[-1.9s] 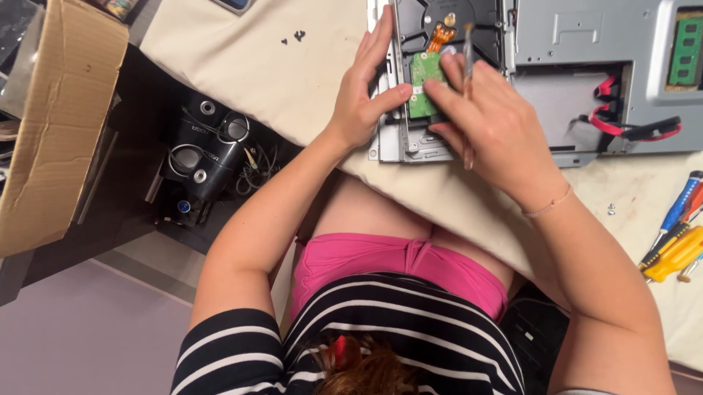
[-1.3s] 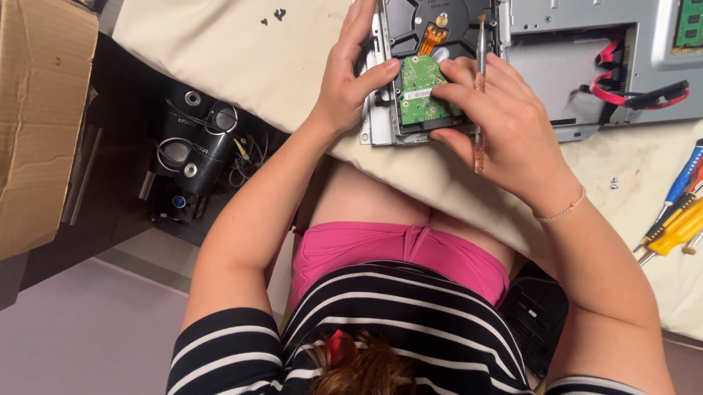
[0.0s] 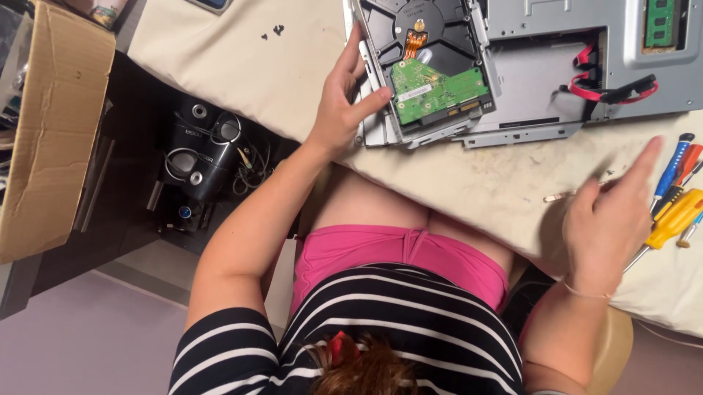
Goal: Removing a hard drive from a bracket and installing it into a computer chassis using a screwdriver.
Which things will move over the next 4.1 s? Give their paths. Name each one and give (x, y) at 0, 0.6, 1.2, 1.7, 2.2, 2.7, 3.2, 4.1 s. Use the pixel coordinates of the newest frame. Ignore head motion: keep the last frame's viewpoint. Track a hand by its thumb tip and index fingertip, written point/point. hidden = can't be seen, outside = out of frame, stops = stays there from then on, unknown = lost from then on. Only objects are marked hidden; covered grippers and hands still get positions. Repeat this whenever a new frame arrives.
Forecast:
hard drive in metal bracket: (426, 57) (438, 72) (434, 68) (432, 71) (434, 58) (438, 51) stops
left hand: (391, 87)/(358, 24) (345, 86)/(352, 66) (361, 75)/(374, 67) (357, 48)/(366, 30) (362, 18)/(380, 33) (360, 15)/(371, 56) (348, 44)/(359, 49) (349, 43)/(357, 56)
right hand: (599, 185)/(663, 142) (474, 129)/(521, 65) (476, 126)/(497, 70) (479, 124)/(496, 73) (496, 90)/(505, 51) (504, 77)/(511, 45) (510, 73)/(519, 25) (511, 76)/(507, 31)

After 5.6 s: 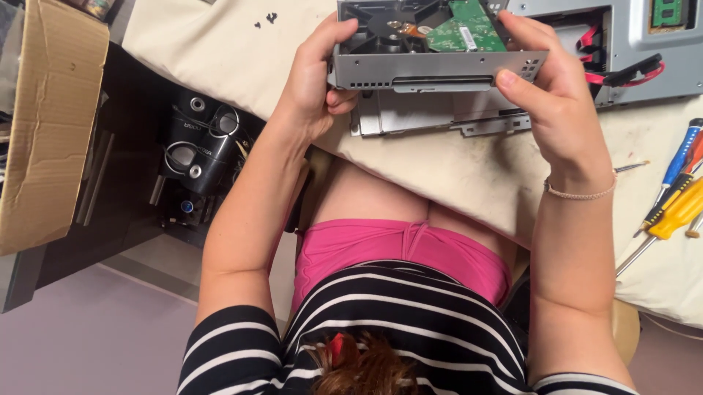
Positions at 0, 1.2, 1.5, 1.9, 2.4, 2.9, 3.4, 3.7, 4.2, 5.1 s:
hard drive in metal bracket: (432, 44) (447, 83) (488, 151) (490, 158) (479, 165) (420, 88) (406, 79) (395, 71) stops
left hand: (355, 26)/(363, 32) (393, 105)/(370, 41) (361, 170)/(383, 133) (347, 187)/(376, 144) (382, 190)/(369, 143) (380, 94)/(358, 64) (324, 59)/(320, 63) (270, 47)/(273, 65) (273, 42)/(274, 51) (561, 177)/(576, 154)
right hand: (498, 75)/(502, 17) (499, 109)/(552, 44) (583, 152)/(591, 123) (615, 170)/(593, 131) (582, 175)/(591, 138) (463, 110)/(477, 77) (505, 92)/(541, 55) (672, 181)/(700, 171) (600, 160)/(599, 162) (651, 199)/(666, 214)

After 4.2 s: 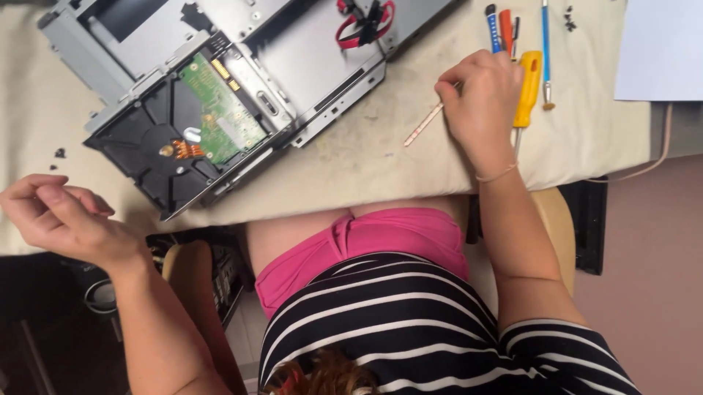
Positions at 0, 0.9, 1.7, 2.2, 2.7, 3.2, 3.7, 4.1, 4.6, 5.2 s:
large yellow-handled screwdriver: (522, 118) (518, 116) (503, 81) (526, 92) (476, 118) (463, 167) (457, 192) (467, 227) (359, 251) (311, 262)
small silver screw: hidden hidden (412, 106) (416, 99) (358, 129) (350, 176) (334, 209) (344, 236) (259, 223) (244, 201)
left hand: (40, 188)/(60, 187) (409, 124)/(406, 97) (411, 110)/(410, 107) (410, 109)/(412, 98) (350, 141)/(354, 127) (343, 183)/(350, 169) (328, 218)/(336, 203) (340, 248)/(347, 230) (261, 233)/(265, 214) (256, 230)/(246, 180)
right hand: (440, 82)/(441, 85) (504, 90)/(524, 95) (536, 59)/(547, 47) (585, 80)/(596, 52) (550, 112)/(546, 65) (528, 169)/(535, 119) (531, 197)/(533, 137) (531, 234)/(492, 190) (398, 251)/(399, 219) (318, 258)/(324, 242)

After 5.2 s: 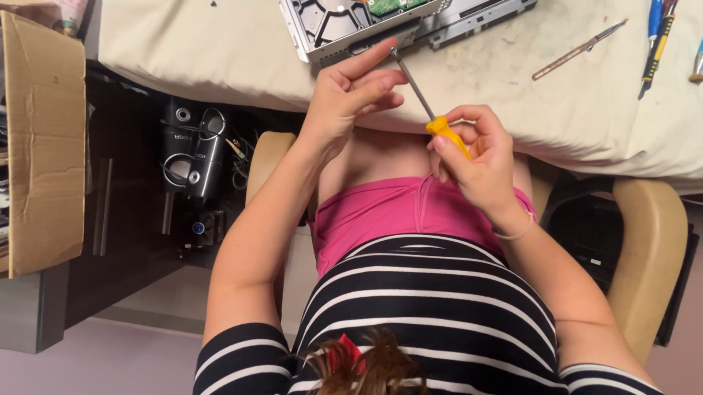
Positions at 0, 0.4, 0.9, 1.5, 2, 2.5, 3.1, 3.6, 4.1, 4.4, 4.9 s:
hard drive in metal bracket: (357, 15) (357, 15) (327, 8) (355, 17) (359, 15) (359, 15) (371, 19) (366, 15) stops
large yellow-handled screwdriver: (438, 126) (446, 97) (448, 94) (455, 114) (467, 125) (470, 150) (471, 116) (448, 96) (449, 91) (449, 88) (465, 76)
small silver screw: (393, 50) (413, 24) (417, 20) (416, 34) (425, 49) (402, 96) (428, 43) (409, 21) (411, 15) stops
left hand: (392, 84)/(391, 44) (375, 56)/(380, 49) (383, 27)/(400, 14) (413, 36)/(416, 23) (421, 57)/(425, 45) (405, 105)/(401, 108) (393, 34)/(396, 9) (371, 27)/(383, 19) (373, 23)/(385, 19) (376, 25)/(385, 24) (371, 27)/(390, 15)
right hand: (437, 137)/(449, 122) (440, 107)/(454, 95) (443, 103)/(456, 93) (455, 125)/(464, 111) (469, 136)/(474, 121) (463, 165)/(478, 142) (466, 126)/(480, 114) (443, 104)/(455, 94) (444, 100)/(455, 91) (448, 96)/(458, 88) (465, 92)/(477, 81)

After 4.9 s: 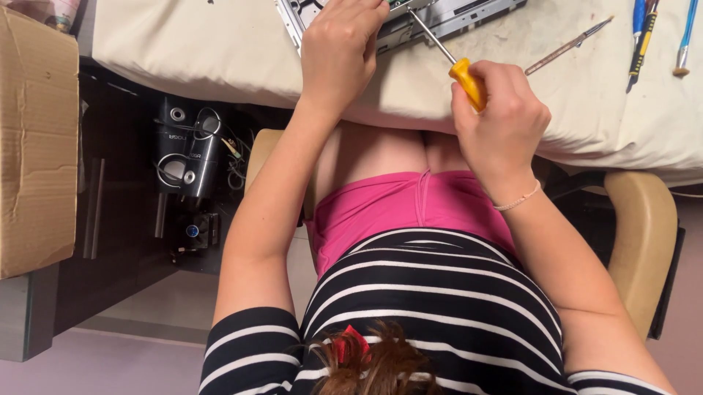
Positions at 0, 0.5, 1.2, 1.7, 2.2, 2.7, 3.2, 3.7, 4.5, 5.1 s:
hard drive in metal bracket: (368, 7) (341, 5) (337, 14) (337, 15) (335, 14) (339, 12) stops
large yellow-handled screwdriver: (460, 70) (460, 73) (480, 63) (488, 56) (480, 58) (476, 65) (484, 56) (474, 69) (487, 57) (486, 58)
left hand: (368, 23)/(386, 11) (368, 26)/(387, 10) (369, 41)/(390, 12) (369, 44)/(391, 14) (369, 47)/(389, 13) (369, 47)/(389, 16) (370, 47)/(388, 17) stops
right hand: (461, 86)/(472, 74) (468, 99)/(479, 77) (488, 100)/(509, 66) (523, 82)/(548, 58) (532, 69)/(532, 75) (546, 60)/(506, 124) (541, 56)/(520, 105) (476, 100)/(514, 76) (514, 74)/(537, 48) (509, 91)/(528, 56)

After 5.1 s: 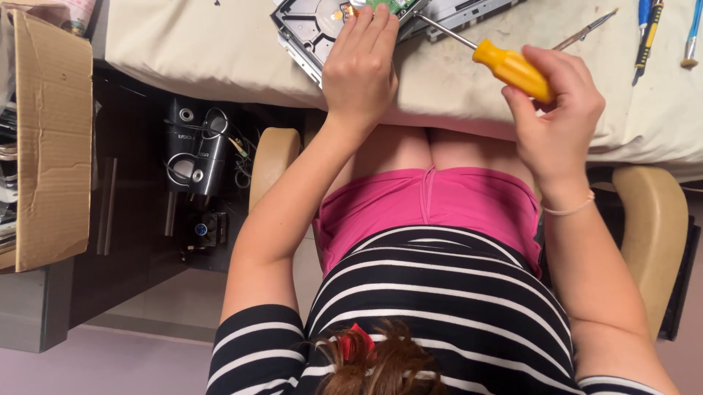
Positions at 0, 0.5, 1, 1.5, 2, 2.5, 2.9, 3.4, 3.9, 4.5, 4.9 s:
large yellow-handled screwdriver: (487, 54) (480, 49) (491, 39) (494, 35) (492, 41) (488, 46) (476, 64) (489, 51) (485, 53) (504, 30) (498, 35)
left hand: (375, 50)/(394, 18) (393, 42)/outside (383, 38)/outside (386, 42)/outside (382, 45)/outside (383, 48)/outside (384, 50)/outside (384, 25)/outside (387, 27)/outside stops
right hand: (511, 86)/(529, 50) (493, 85)/(528, 55) (547, 48)/(550, 42) (548, 45)/(550, 41) (534, 61)/(557, 52) (536, 54)/(540, 75) (501, 65)/(498, 92) (509, 53)/(499, 60) (508, 69)/(510, 39) (532, 47)/(562, 29) (559, 36)/(559, 31)

